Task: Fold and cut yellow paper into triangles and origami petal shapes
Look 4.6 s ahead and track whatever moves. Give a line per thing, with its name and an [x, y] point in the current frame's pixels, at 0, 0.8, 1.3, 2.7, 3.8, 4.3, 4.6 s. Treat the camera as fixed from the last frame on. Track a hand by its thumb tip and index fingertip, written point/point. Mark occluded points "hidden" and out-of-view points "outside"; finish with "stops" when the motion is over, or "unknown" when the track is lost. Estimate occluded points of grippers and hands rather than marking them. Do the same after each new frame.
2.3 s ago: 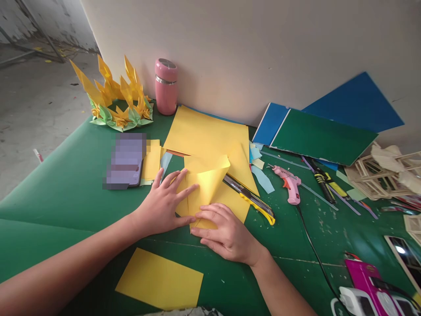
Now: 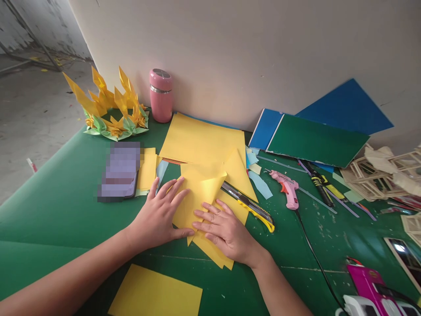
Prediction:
yellow paper folded into a triangle: [197, 199] [196, 202] [198, 195] [212, 222] [197, 214] stops
left hand: [194, 231]/[190, 193] [191, 228]/[189, 192] [191, 226]/[188, 191] [168, 189]/[185, 192] [184, 207]/[208, 200] [180, 188]/[189, 178] [180, 191]/[191, 188]
right hand: [204, 233]/[191, 225] [219, 207]/[207, 199] [230, 186]/[221, 181] [240, 215]/[238, 210] [232, 223]/[209, 227] stops

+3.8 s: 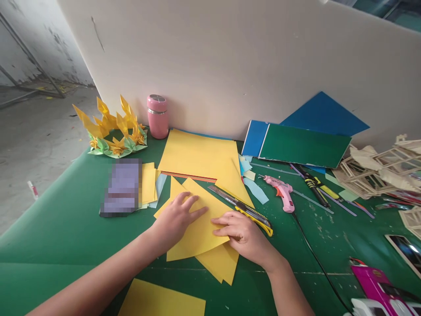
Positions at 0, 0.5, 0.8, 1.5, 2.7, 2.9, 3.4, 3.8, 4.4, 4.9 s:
yellow paper folded into a triangle: [197, 225] [195, 222] [195, 223] [200, 206] stops
left hand: [185, 218]/[207, 209] [180, 199]/[188, 190] [180, 202]/[191, 199] [192, 212]/[192, 200] [187, 210]/[195, 211] stops
right hand: [232, 231]/[210, 236] [232, 232]/[210, 236] [231, 233]/[211, 237] [214, 210]/[228, 221] [216, 212]/[215, 206] [217, 213]/[215, 200] [217, 213]/[216, 196] [222, 214]/[216, 216] [221, 227]/[211, 223] [216, 232]/[209, 221]

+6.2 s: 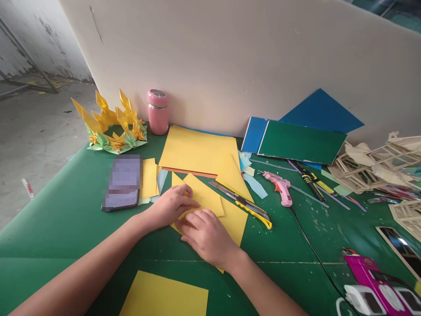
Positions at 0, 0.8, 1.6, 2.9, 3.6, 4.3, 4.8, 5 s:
yellow utility knife: [244, 203] [244, 203] [238, 201] [244, 214] [244, 218] [240, 222] [230, 223] [227, 223]
left hand: [191, 202]/[197, 208] [192, 205]/[198, 207] [194, 218]/[194, 212] [189, 202]/[201, 207] [182, 201]/[201, 207] [184, 200]/[201, 207] stops
right hand: [180, 234]/[175, 224] [231, 221]/[222, 219] [242, 205]/[234, 196] [243, 216]/[227, 212] [246, 221]/[231, 216] [241, 225]/[225, 218] [229, 226]/[213, 221] [227, 227]/[211, 221]

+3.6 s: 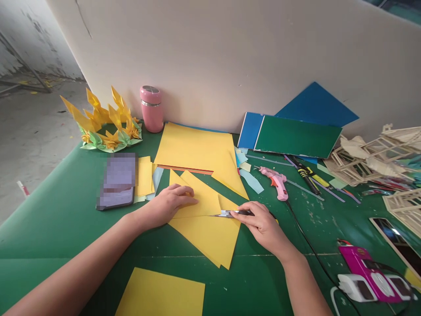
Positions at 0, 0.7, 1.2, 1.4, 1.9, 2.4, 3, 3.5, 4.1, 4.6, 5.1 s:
yellow paper folded into a triangle: [203, 199] [203, 199] [203, 199] [202, 199] [202, 200] [202, 200] [202, 200] [200, 195] [189, 195] [223, 169] [227, 171]
yellow utility knife: [240, 213] [236, 217] [226, 219] [223, 219] [219, 220] [207, 220] [206, 228] stops
yellow rectangular paper offcut: hidden hidden hidden hidden hidden hidden hidden [199, 206] [176, 279] [171, 287] [171, 278]
left hand: [179, 199]/[198, 204] [180, 198]/[197, 204] [182, 198]/[198, 204] [183, 198]/[198, 204] [184, 197]/[197, 204] [187, 198]/[197, 204] [188, 214]/[200, 194] [182, 200]/[194, 192] [173, 274]/[183, 265] [168, 285]/[189, 275] [189, 197]/[188, 200]
right hand: [242, 216]/[227, 212] [237, 220]/[221, 214] [224, 222]/[209, 218] [223, 223]/[207, 218] [217, 223]/[201, 219] [208, 224]/[193, 221] [221, 202]/[207, 193] [218, 198]/[214, 176] [202, 211]/[199, 187] [235, 180]/[230, 174] [210, 211]/[210, 200]

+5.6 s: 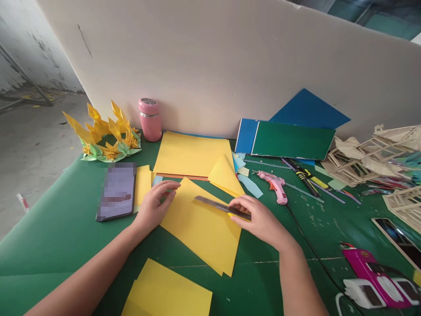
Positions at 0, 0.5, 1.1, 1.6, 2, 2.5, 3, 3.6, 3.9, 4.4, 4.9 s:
yellow utility knife: [236, 212] [252, 211] stops
yellow paper sheet: [203, 226] [203, 227] [203, 230] [201, 232] [199, 224] [211, 220] [200, 220] [205, 225] [202, 229] [202, 222] [202, 223]
left hand: [176, 191]/[180, 188] [191, 215]/[189, 187] [190, 214]/[191, 187] [185, 211]/[188, 181] [180, 202]/[190, 190] [183, 197]/[176, 178] [183, 193]/[179, 193] [189, 199]/[178, 194] [192, 203]/[181, 197] [195, 205]/[184, 196] [196, 208]/[186, 200]
right hand: [232, 216]/[228, 212] [220, 210]/[212, 198] [196, 214]/[190, 194] [205, 211]/[188, 205] [205, 208]/[198, 203] [224, 194]/[224, 191] [220, 215]/[209, 215] [206, 210]/[200, 200] [202, 214]/[197, 210] [207, 207]/[202, 203] [205, 207]/[201, 204]

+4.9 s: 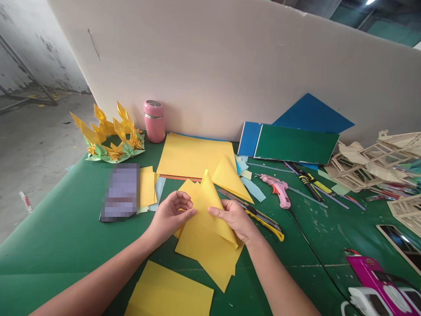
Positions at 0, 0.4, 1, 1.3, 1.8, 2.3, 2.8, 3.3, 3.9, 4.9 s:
left hand: [199, 210]/[189, 202] [199, 212]/[190, 204] [193, 212]/[198, 210] [190, 213]/[195, 216] [196, 217]/[193, 222] [193, 235]/[188, 216] [193, 242]/[191, 216] [193, 241]/[192, 215] [195, 217]/[194, 213] [192, 217]/[194, 211]
right hand: [209, 210]/[204, 206] [208, 211]/[205, 206] [207, 212]/[199, 199] [203, 220]/[192, 205] [201, 223]/[191, 210] [202, 223]/[192, 215] [201, 224]/[190, 215] [199, 225]/[190, 217] [199, 225]/[192, 218] [203, 204]/[198, 207]

